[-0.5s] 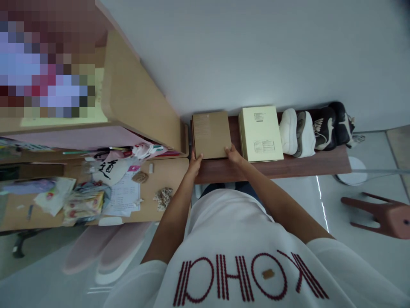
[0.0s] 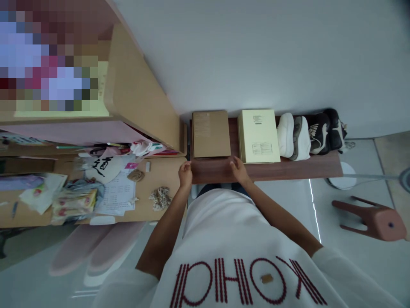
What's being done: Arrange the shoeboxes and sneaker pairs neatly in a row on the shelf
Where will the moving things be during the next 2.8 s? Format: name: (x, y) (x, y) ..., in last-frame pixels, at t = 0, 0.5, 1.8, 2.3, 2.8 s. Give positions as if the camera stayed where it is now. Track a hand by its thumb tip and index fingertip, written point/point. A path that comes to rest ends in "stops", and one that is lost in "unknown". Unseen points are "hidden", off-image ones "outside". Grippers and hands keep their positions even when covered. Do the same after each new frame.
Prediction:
left hand: (190, 162)/(191, 162) (191, 168)/(188, 163) (199, 140)/(190, 138) (200, 140)/(197, 140) unknown
right hand: (229, 161)/(232, 158) (232, 165)/(231, 166) (218, 139)/(228, 133) (218, 140)/(227, 138) (221, 139)/(225, 140)

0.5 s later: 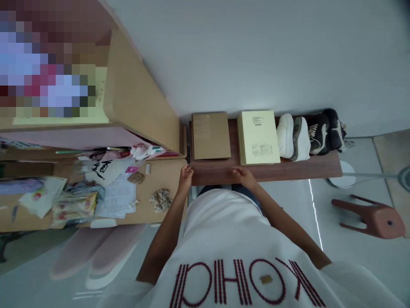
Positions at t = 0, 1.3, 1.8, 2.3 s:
left hand: (191, 170)/(188, 165) (198, 142)/(190, 140) (199, 142)/(197, 142) unknown
right hand: (232, 167)/(231, 167) (218, 141)/(228, 135) (218, 142)/(226, 140) (221, 141)/(224, 141)

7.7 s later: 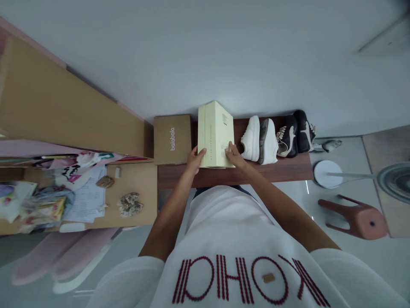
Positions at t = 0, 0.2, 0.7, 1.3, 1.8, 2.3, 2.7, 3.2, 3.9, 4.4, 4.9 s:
pale yellow shoebox: (215, 135) (212, 136) (212, 139) (222, 138) (220, 142) (215, 145) (214, 140) stops
white sneaker: (250, 139) (250, 139) (250, 139) (250, 139) (250, 139) (250, 139) (250, 139) (250, 139) (250, 138) (244, 138) (238, 135)
white sneaker: (268, 142) (268, 142) (268, 142) (268, 142) (268, 142) (268, 142) (268, 142) (268, 142) (266, 140) (264, 138) (258, 134)
left hand: (206, 148)/(203, 145) (207, 148)/(202, 143) (211, 154)/(202, 145) (207, 150)/(211, 155) (208, 158)/(205, 152) (204, 159)/(199, 152) (201, 155)/(197, 148) (217, 154)/(211, 144) (249, 160)/(244, 154) (249, 157)/(246, 152) (246, 155)/(244, 153)

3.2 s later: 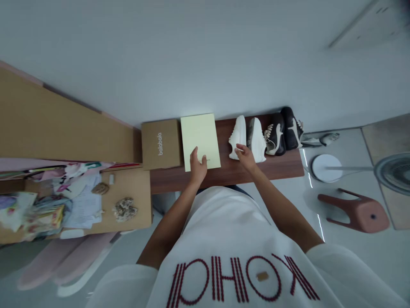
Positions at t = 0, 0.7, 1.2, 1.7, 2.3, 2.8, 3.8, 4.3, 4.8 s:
white sneaker: (238, 136) (238, 138) (232, 138) (227, 136) (225, 135) (223, 137) stops
white sneaker: (256, 139) (255, 139) (252, 137) (247, 133) (242, 133) (240, 136) stops
left hand: (204, 156)/(198, 147) (238, 160)/(234, 154) (237, 158)/(234, 152) (235, 155)/(232, 153) (234, 155)/(233, 154) (270, 155)/(268, 147) (281, 148)/(279, 148) unknown
right hand: (235, 149)/(235, 146) (251, 159)/(254, 157) (250, 154)/(255, 154) (244, 149)/(246, 151) (240, 153)/(242, 153) (292, 142)/(297, 138) (286, 150)/(289, 149) (284, 146)/(283, 146) (287, 144)/(281, 145)

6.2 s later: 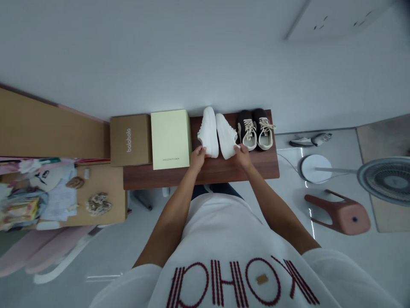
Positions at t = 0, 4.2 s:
white sneaker: (208, 133) (206, 142)
white sneaker: (226, 136) (218, 154)
left hand: (204, 149)/(206, 149) (100, 155)/(120, 152)
right hand: (233, 146)/(233, 152) (146, 153)/(153, 153)

